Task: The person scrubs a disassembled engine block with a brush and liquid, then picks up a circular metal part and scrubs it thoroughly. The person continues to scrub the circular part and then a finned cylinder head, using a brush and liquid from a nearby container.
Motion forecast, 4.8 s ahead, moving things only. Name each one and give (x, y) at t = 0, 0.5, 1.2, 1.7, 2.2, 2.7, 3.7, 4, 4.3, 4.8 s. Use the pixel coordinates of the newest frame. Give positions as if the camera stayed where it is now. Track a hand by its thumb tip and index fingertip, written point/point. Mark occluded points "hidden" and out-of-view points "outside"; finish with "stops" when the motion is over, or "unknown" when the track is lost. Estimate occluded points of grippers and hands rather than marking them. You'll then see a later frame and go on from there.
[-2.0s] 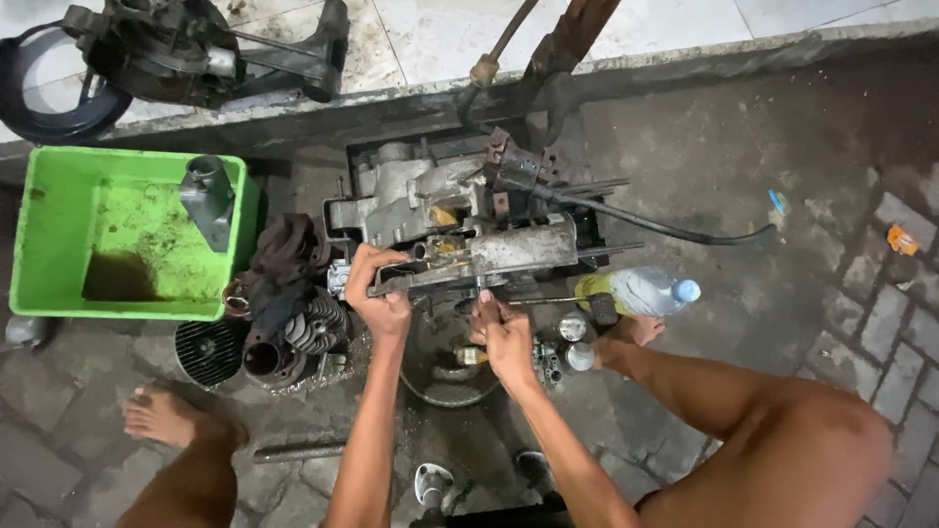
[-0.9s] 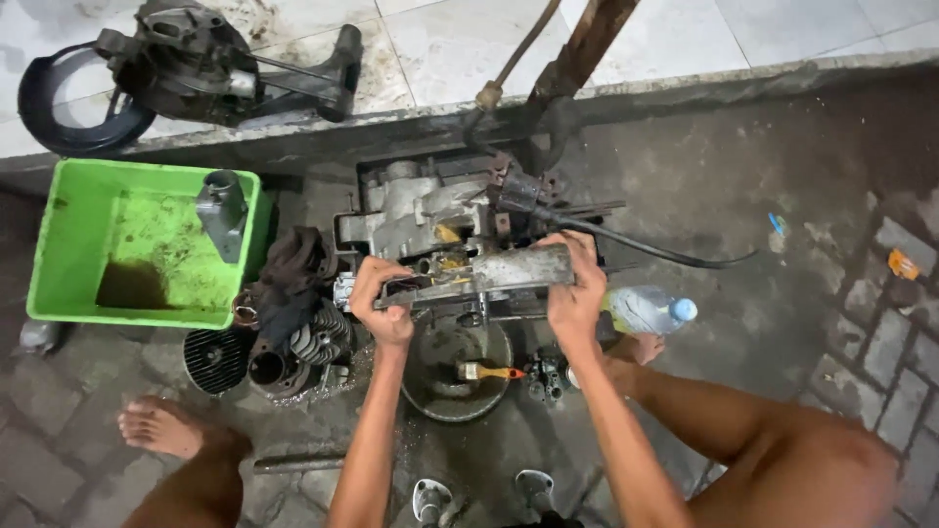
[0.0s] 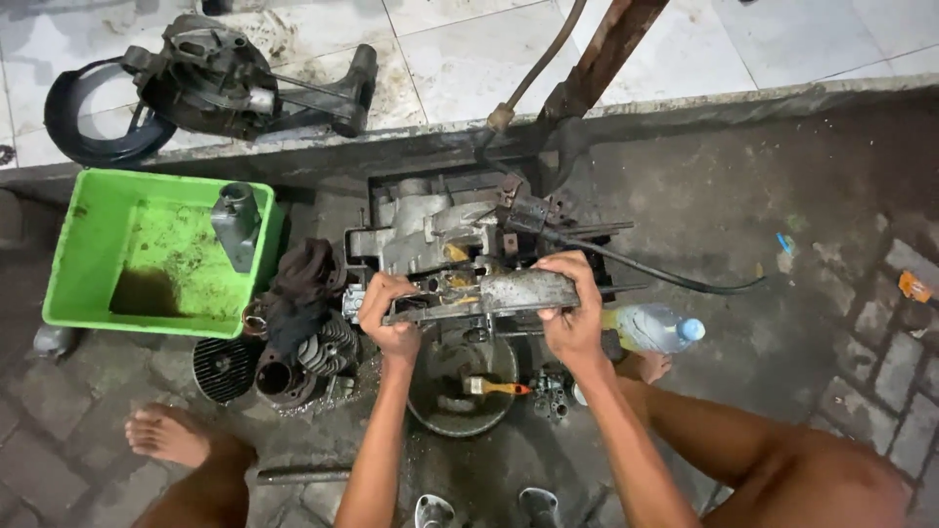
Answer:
silver engine crankcase half: (484, 296) (485, 296) (484, 295) (484, 296) (480, 298) (473, 300) (456, 302) (466, 301) (467, 301) (458, 299)
left hand: (401, 331)/(420, 293) (404, 332)/(418, 295) (401, 330)/(418, 291) (397, 333)/(417, 293) (397, 331)/(415, 292) (403, 335)/(417, 301) (389, 343)/(406, 306) (403, 328)/(409, 311) (388, 344)/(403, 313) (385, 342)/(399, 326)
right hand: (546, 310)/(542, 267) (540, 313)/(543, 270) (543, 309)/(542, 267) (542, 310)/(547, 268) (615, 334)/(605, 324) (584, 303)/(572, 278) (543, 295)/(552, 266) (544, 286)/(553, 263) (553, 284)/(559, 261) (545, 294)/(557, 269)

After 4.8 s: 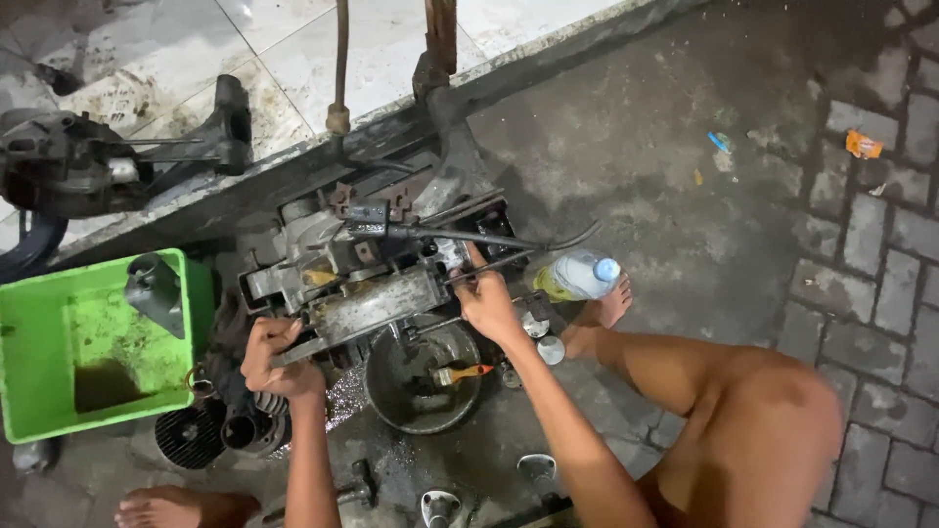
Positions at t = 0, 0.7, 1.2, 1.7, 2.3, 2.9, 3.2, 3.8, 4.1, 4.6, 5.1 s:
silver engine crankcase half: (359, 312) (361, 312) (364, 314) (382, 311) (389, 306) (390, 305) (380, 315) (355, 323) (362, 311) stops
left hand: (272, 386)/(300, 359) (273, 381)/(305, 337) (272, 379)/(272, 334) (394, 352)/(406, 358) (397, 323)/(418, 334) (396, 324)/(416, 337) (402, 322)/(421, 333) (385, 366)/(337, 371) (289, 337)/(310, 315) (307, 368)/(318, 307) (300, 370)/(323, 312)
right hand: (460, 277)/(467, 248) (464, 262)/(460, 242) (464, 265)/(461, 242) (474, 277)/(469, 245) (484, 264)/(477, 244) (425, 329)/(481, 301) (394, 294)/(390, 277) (409, 283)/(380, 281) (418, 284)/(380, 272) (426, 299)/(389, 277) (427, 293)/(421, 261)

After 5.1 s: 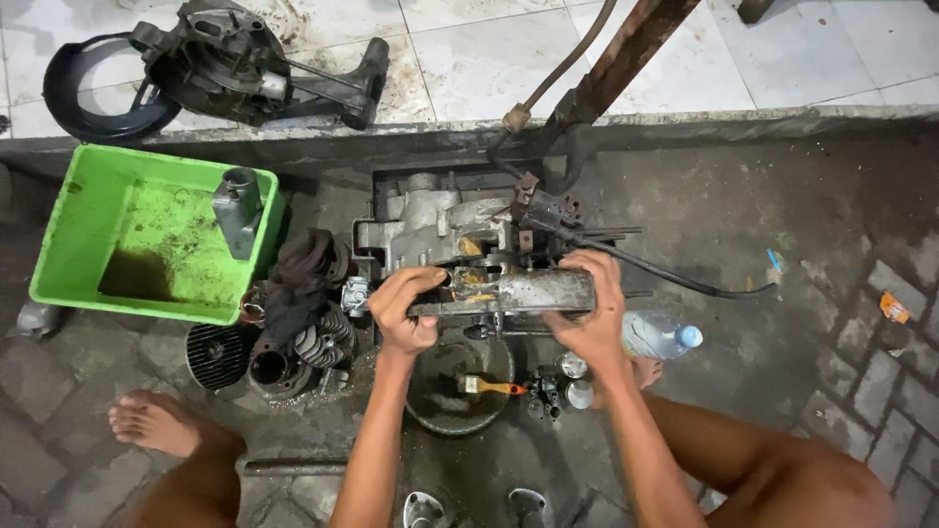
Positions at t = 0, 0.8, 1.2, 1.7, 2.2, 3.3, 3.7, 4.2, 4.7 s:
left hand: (430, 326)/(448, 281) (450, 335)/(450, 220) (441, 332)/(448, 227) (445, 351)/(422, 262) (409, 326)/(438, 289) (403, 325)/(428, 283) (404, 313)/(393, 278) (393, 356)/(388, 345) (380, 412)/(365, 404)
right hand: (546, 298)/(564, 267) (513, 320)/(553, 244) (497, 314)/(535, 246) (498, 310)/(536, 266) (566, 256)/(559, 274) (494, 301)/(530, 273) (509, 308)/(569, 261) (453, 412)/(464, 406) (493, 407)/(482, 382)

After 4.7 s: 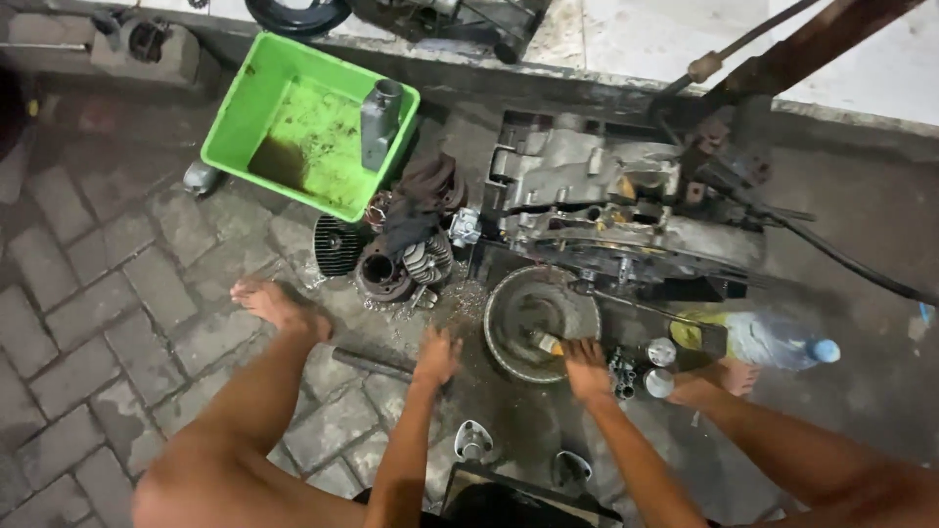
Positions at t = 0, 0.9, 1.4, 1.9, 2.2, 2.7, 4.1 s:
round silver finned cylinder head: (427, 255) (414, 258) (425, 263) (430, 279) (459, 290) (520, 361) (491, 357)
orange-handled paintbrush: (555, 346) (555, 346) (555, 346) (555, 346) (555, 346) hidden (540, 331)
left hand: (461, 342)/(447, 332) (281, 269)/(230, 286) (325, 284)/(304, 285) (430, 294)/(412, 300) (459, 310)/(438, 323) (532, 330)/(496, 356) (442, 343)/(477, 328)
right hand: (568, 370)/(563, 343) (442, 270)/(448, 293) (443, 281)/(447, 295) (443, 288)/(454, 288) (478, 302)/(497, 293) (524, 370)/(547, 338) (529, 335)/(533, 329)

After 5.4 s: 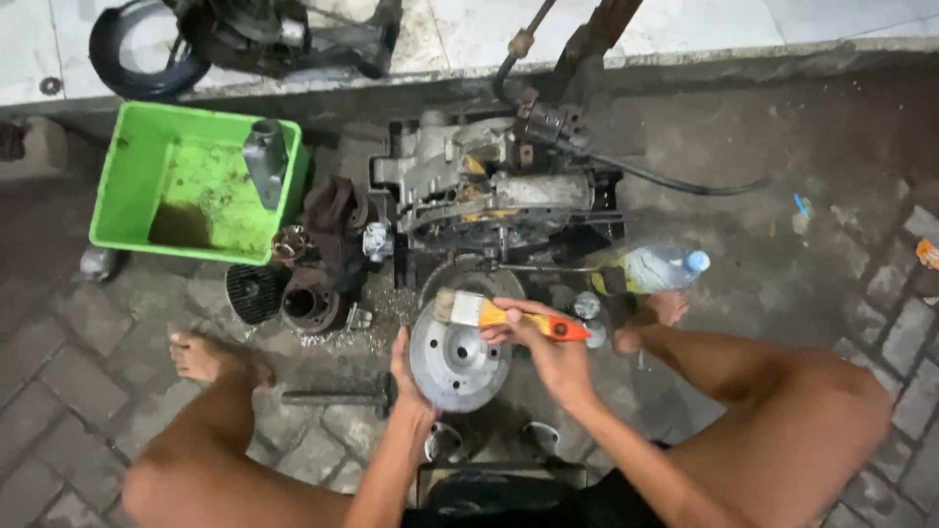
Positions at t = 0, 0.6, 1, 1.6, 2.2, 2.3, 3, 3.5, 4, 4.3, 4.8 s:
round silver finned cylinder head: (461, 356) (455, 332) (447, 329) (419, 326) (458, 349) (462, 348) (431, 329) (440, 340) (425, 328) (419, 329) (433, 320)
orange-handled paintbrush: (509, 318) (489, 324) (495, 331) (515, 339) (534, 307) (529, 306) (535, 339) (543, 317) (523, 354) (541, 336) (508, 368)
left hand: (383, 324)/(433, 313) (392, 315)/(452, 308) (389, 315)/(453, 310) (396, 311)/(455, 299) (398, 308)/(446, 299) (399, 306)/(447, 297) (396, 318)/(444, 307) (398, 322)/(445, 311) (390, 329)/(436, 317) (398, 320)/(447, 309) (403, 321)/(461, 305)
right hand: (505, 313)/(493, 302) (484, 319)/(475, 313) (492, 336)/(479, 323) (514, 339)/(504, 324) (528, 307)/(521, 301) (524, 306)/(516, 300) (533, 346)/(527, 326) (541, 316)/(534, 298) (522, 354)/(512, 339) (538, 337)/(531, 323) (500, 366)/(489, 353)

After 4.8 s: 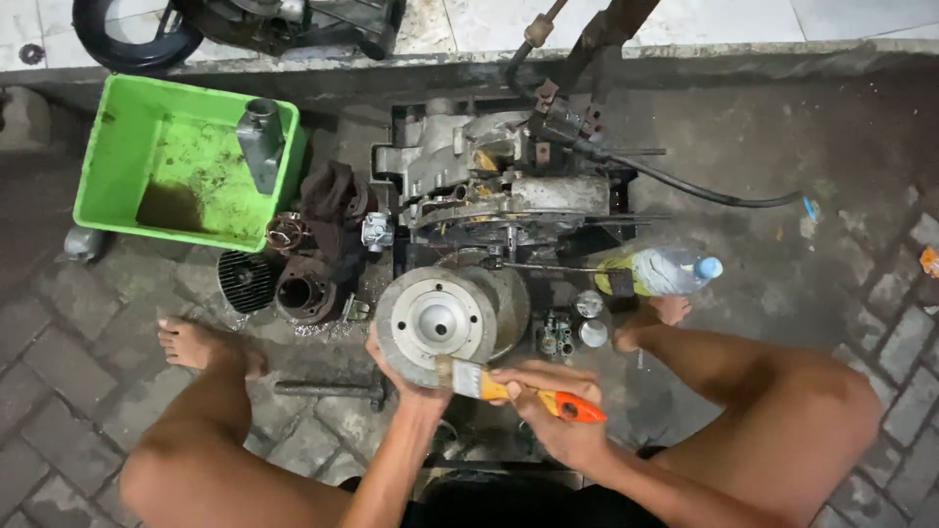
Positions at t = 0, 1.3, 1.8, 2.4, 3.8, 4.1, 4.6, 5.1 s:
round silver finned cylinder head: (436, 327) (472, 359) (472, 358) (435, 337) (471, 362) stops
orange-handled paintbrush: (518, 390) (526, 329) (506, 368) (544, 362) (535, 325) (527, 338) (523, 342) (514, 367)
left hand: (405, 328)/(466, 312) (417, 344)/(459, 329) (421, 322)/(468, 311) (406, 318)/(461, 310) (415, 313)/(455, 308) (424, 322)/(472, 315) (429, 334)/(473, 327) (431, 333)/(475, 328)
right hand: (509, 388)/(498, 372) (517, 343)/(513, 335) (502, 366)/(494, 362) (534, 364)/(522, 356) (529, 329)/(525, 323) (521, 343)/(516, 334) (511, 351)/(509, 344) (505, 365)/(499, 358)

